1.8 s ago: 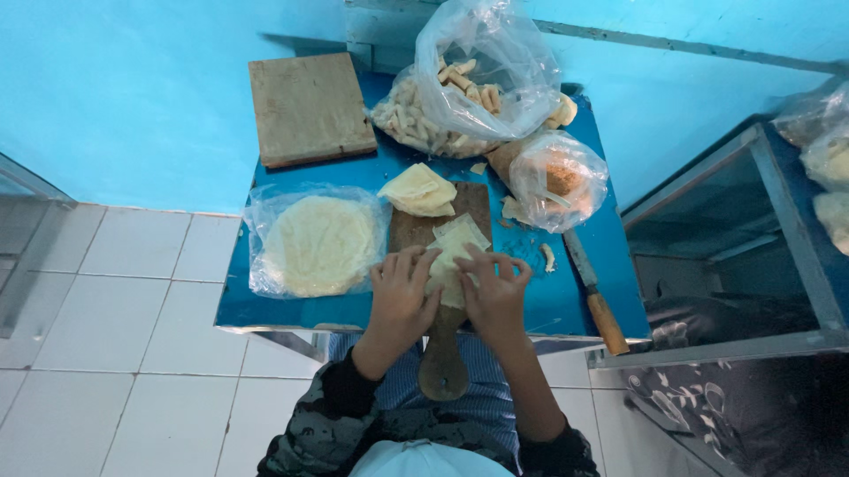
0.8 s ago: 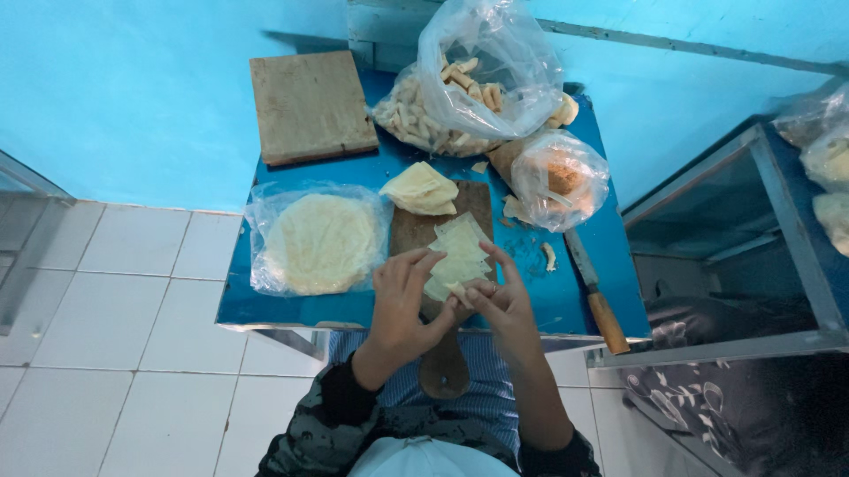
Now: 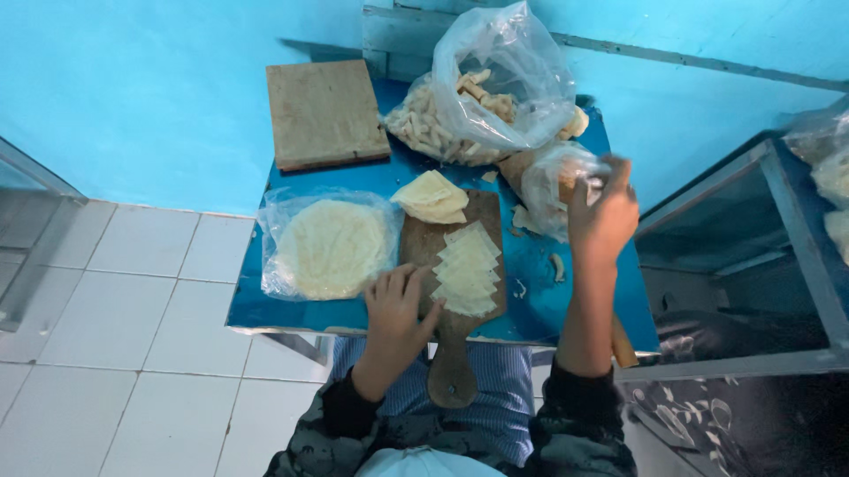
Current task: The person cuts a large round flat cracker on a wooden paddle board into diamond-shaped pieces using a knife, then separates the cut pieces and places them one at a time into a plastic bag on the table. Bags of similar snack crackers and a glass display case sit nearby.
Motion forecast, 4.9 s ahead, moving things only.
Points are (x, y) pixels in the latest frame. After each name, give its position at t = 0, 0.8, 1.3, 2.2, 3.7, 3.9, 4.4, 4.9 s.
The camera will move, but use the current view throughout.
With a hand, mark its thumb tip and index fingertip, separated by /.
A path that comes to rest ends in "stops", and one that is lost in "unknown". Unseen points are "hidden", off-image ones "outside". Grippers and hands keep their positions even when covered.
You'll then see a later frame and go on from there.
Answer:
white plastic spoon: (594, 184) (577, 181) (584, 192) (588, 205) (467, 301) (468, 302) (469, 301) (601, 229)
left hand: (441, 302)/(427, 269) (441, 296)/(440, 279) (442, 297)/(440, 278) (434, 295)/(433, 276) (430, 299)/(424, 282) (430, 299)/(424, 282) (435, 301)/(427, 282) (439, 309)/(445, 287)
right hand: (578, 180)/(603, 160) (557, 193)/(580, 179) (567, 198)/(599, 185) (586, 209)/(609, 195) (503, 319)/(523, 307) (503, 320)/(525, 311) (503, 317)/(527, 310) (634, 249)/(670, 247)

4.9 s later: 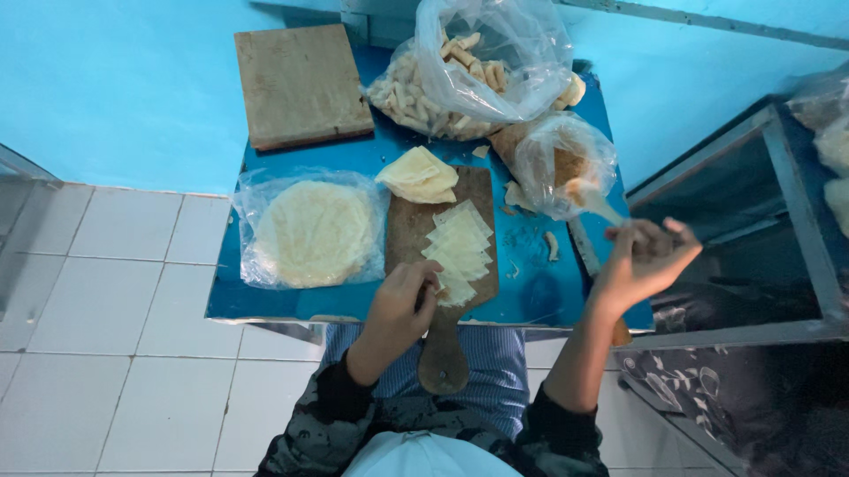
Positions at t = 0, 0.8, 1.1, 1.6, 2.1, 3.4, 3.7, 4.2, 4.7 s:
white plastic spoon: (597, 204) (562, 185) stops
left hand: (431, 289)/(437, 267) (442, 299)/(442, 289) (440, 297)/(440, 283) (441, 298)/(440, 287) stops
right hand: (630, 224)/(667, 221) (471, 298)/(484, 270) (461, 296)/(483, 265) (453, 309)/(477, 276) (458, 296)/(471, 266) (456, 311)/(458, 286) (455, 308)/(454, 282) (455, 303)/(457, 291) (455, 302)/(454, 282)

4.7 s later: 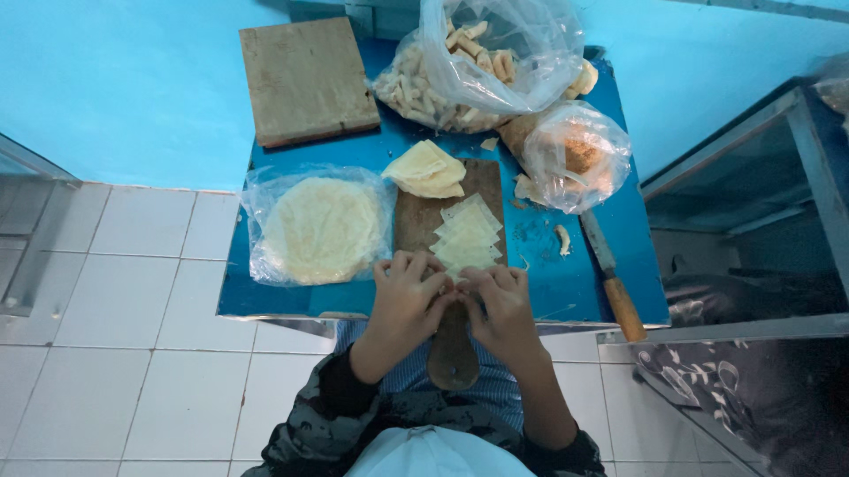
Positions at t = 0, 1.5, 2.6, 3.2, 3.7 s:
thin pale pastry wrapper piece: (455, 281) (454, 260) (582, 145) hidden hidden
left hand: (449, 298)/(446, 288) (447, 281)/(440, 247) (449, 272)/(445, 248) (448, 276)/(441, 251) (445, 271)/(434, 249)
right hand: (464, 296)/(463, 277) (469, 266)/(485, 234) (565, 158)/(616, 145) (578, 183)/(600, 165) (564, 169)/(583, 144)

